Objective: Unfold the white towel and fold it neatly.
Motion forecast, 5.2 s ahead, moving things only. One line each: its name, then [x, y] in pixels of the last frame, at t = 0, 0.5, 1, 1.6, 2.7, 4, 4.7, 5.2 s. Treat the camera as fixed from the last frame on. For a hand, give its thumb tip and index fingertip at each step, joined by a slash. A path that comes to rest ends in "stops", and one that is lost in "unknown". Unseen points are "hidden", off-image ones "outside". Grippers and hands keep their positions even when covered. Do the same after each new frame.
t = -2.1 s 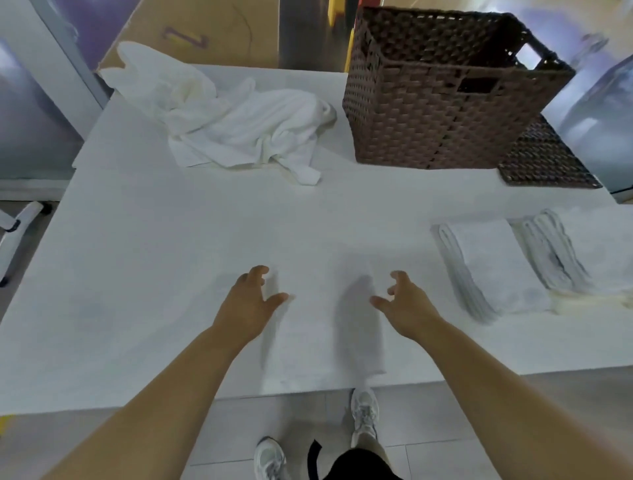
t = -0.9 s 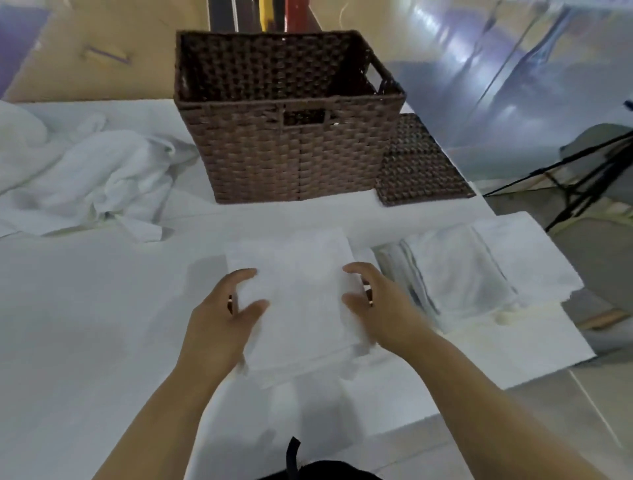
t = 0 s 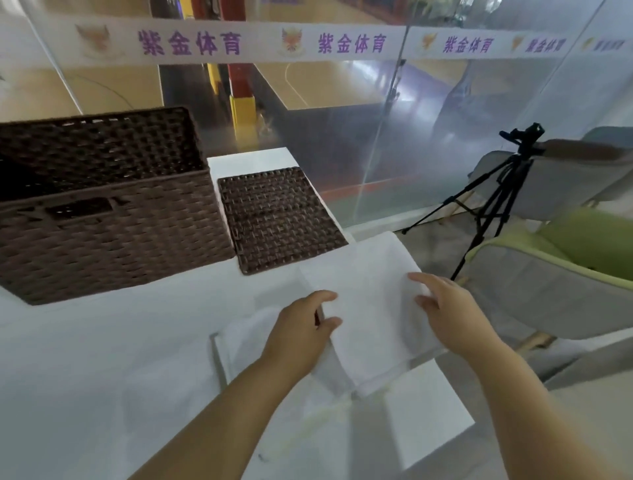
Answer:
left hand: [338, 313]/[339, 291] [320, 313]/[314, 305] [94, 384]/[88, 375] outside outside outside outside outside
right hand: [419, 295]/[406, 274] [402, 277]/[399, 262] [236, 317]/[234, 293] outside outside outside outside outside

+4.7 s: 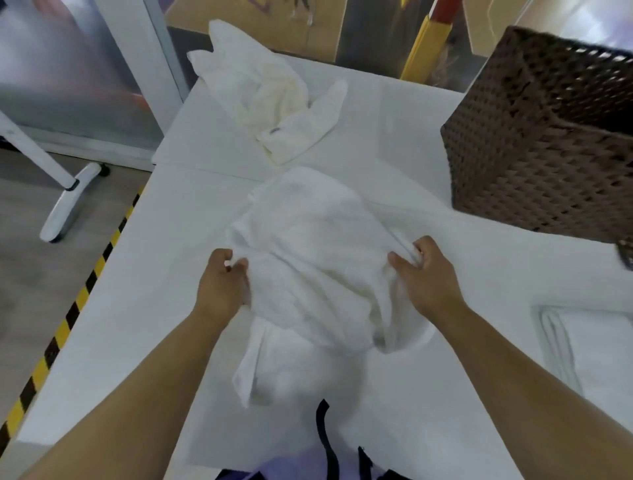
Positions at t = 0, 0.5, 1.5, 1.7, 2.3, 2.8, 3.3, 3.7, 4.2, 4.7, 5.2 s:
white embossed towel: [316, 272] [344, 273] [345, 294] [349, 295] [373, 326] [440, 339] [520, 385] [518, 462] outside outside [405, 440]
left hand: [242, 257]/[239, 254] [273, 217]/[267, 236] [254, 255]/[239, 270] [251, 248]/[234, 260] [255, 259]/[252, 233] [106, 119]/[140, 104] unknown
right hand: [390, 252]/[408, 259] [439, 268]/[453, 272] [418, 377]/[431, 344] [446, 354]/[448, 342] [592, 315]/[590, 324] outside unknown

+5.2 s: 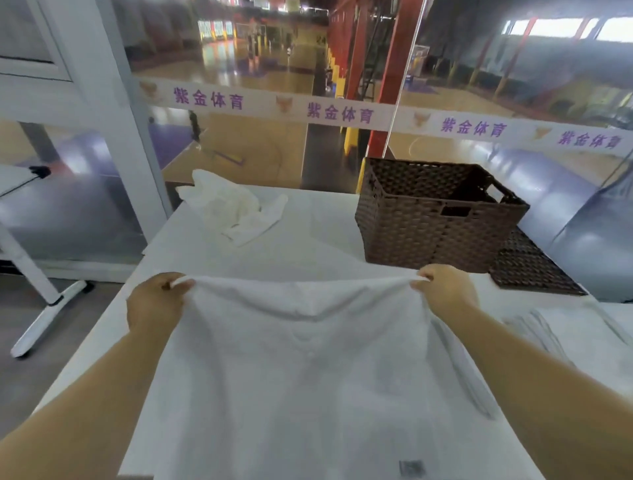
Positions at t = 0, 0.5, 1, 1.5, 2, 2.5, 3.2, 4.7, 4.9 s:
white embossed towel: [305, 371] [296, 320] [296, 320] [296, 320] [296, 320] [295, 316] [298, 321] [305, 283] [308, 288]
left hand: [189, 279]/[189, 282] [249, 280]/[245, 279] [265, 310]/[255, 281] [264, 352]/[256, 354] [256, 397]/[246, 396] [245, 356]/[245, 359] [244, 405]/[241, 399] [221, 280]/[215, 274] [216, 254]/[215, 250]
right hand: [414, 282]/[421, 291] [369, 297]/[375, 288] [343, 329]/[346, 297] [348, 358]/[344, 338] [339, 399]/[348, 375] [355, 390]/[349, 376] [385, 409]/[374, 399] [383, 266]/[405, 272] [399, 253]/[426, 251]

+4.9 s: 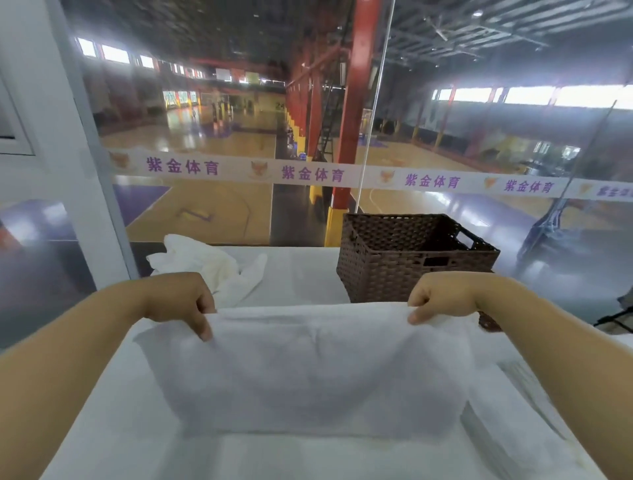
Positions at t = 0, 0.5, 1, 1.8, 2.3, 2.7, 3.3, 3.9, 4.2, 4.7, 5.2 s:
white embossed towel: [315, 366] [305, 320] [299, 376] [304, 468] [300, 478] [301, 479] [298, 473] [321, 454] [319, 456] [324, 422] [353, 396]
left hand: [210, 340]/[208, 335] [202, 251]/[209, 245] [197, 441]/[209, 438] [202, 436]/[221, 423] [229, 408]/[234, 401] [230, 407]/[240, 392] [241, 429]/[249, 422] [283, 400]/[269, 401] [283, 410]/[280, 414] [298, 399]/[290, 354] [318, 337]/[314, 323]
right hand: [406, 316]/[437, 315] [397, 254]/[396, 260] [409, 407]/[407, 413] [392, 403]/[378, 406] [363, 391]/[363, 388] [361, 387]/[361, 379] [327, 401]/[312, 379] [346, 412]/[359, 393] [349, 417]/[355, 420] [353, 412]/[352, 366] [387, 348]/[397, 334]

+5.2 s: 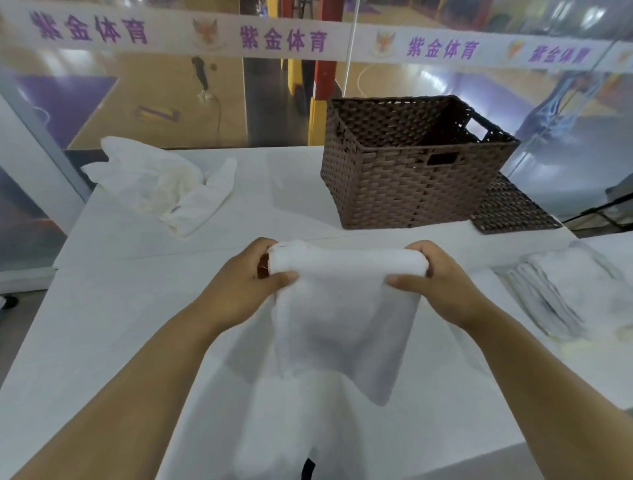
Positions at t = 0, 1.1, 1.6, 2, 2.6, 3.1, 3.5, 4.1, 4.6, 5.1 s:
white embossed towel: [341, 312] [364, 354] [359, 371] [355, 371] [395, 351] [417, 325] stops
cream-white towel: [163, 186] [163, 186] [163, 186] [163, 186] [163, 186] [163, 186] [163, 186] [174, 193] [202, 243] [205, 306]
left hand: [297, 272]/[291, 254] [342, 362]/[328, 375] [332, 393]/[313, 394] [331, 395]/[330, 332] [388, 360]/[387, 340] [316, 337]/[310, 337] [202, 300]/[201, 303] [132, 249]/[135, 254] [172, 263]/[178, 267] [179, 334]/[174, 356]
right hand: [385, 278]/[396, 260] [403, 360]/[407, 365] [399, 407]/[412, 408] [400, 407]/[395, 350] [468, 363]/[439, 323] [395, 299]/[390, 287] [292, 260]/[291, 251] [206, 219]/[197, 206] [229, 285]/[228, 286] [256, 269]/[253, 265]

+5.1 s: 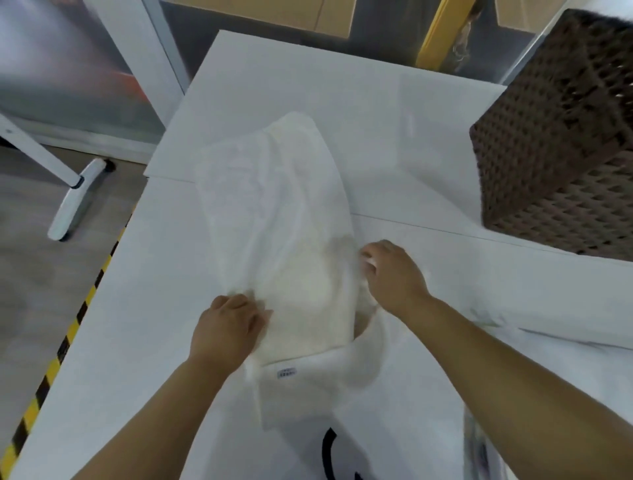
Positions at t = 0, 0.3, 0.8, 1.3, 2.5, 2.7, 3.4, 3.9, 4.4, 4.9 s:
cream-white towel: [287, 267] [276, 273] [294, 280] [307, 300] [345, 388] outside outside outside outside [330, 362]
left hand: [262, 314]/[252, 331] [238, 313]/[227, 297] [244, 298]/[242, 273] [228, 297]/[227, 290] [76, 288]/[69, 244] [34, 421]/outside outside outside [176, 346]/[170, 354] [267, 297]/[262, 283]
right hand: [365, 261]/[360, 251] [342, 284]/[351, 267] [411, 283]/[414, 293] [388, 305]/[405, 304] [591, 368]/[601, 319] outside outside outside [491, 377]/[487, 383] [405, 312]/[409, 293]

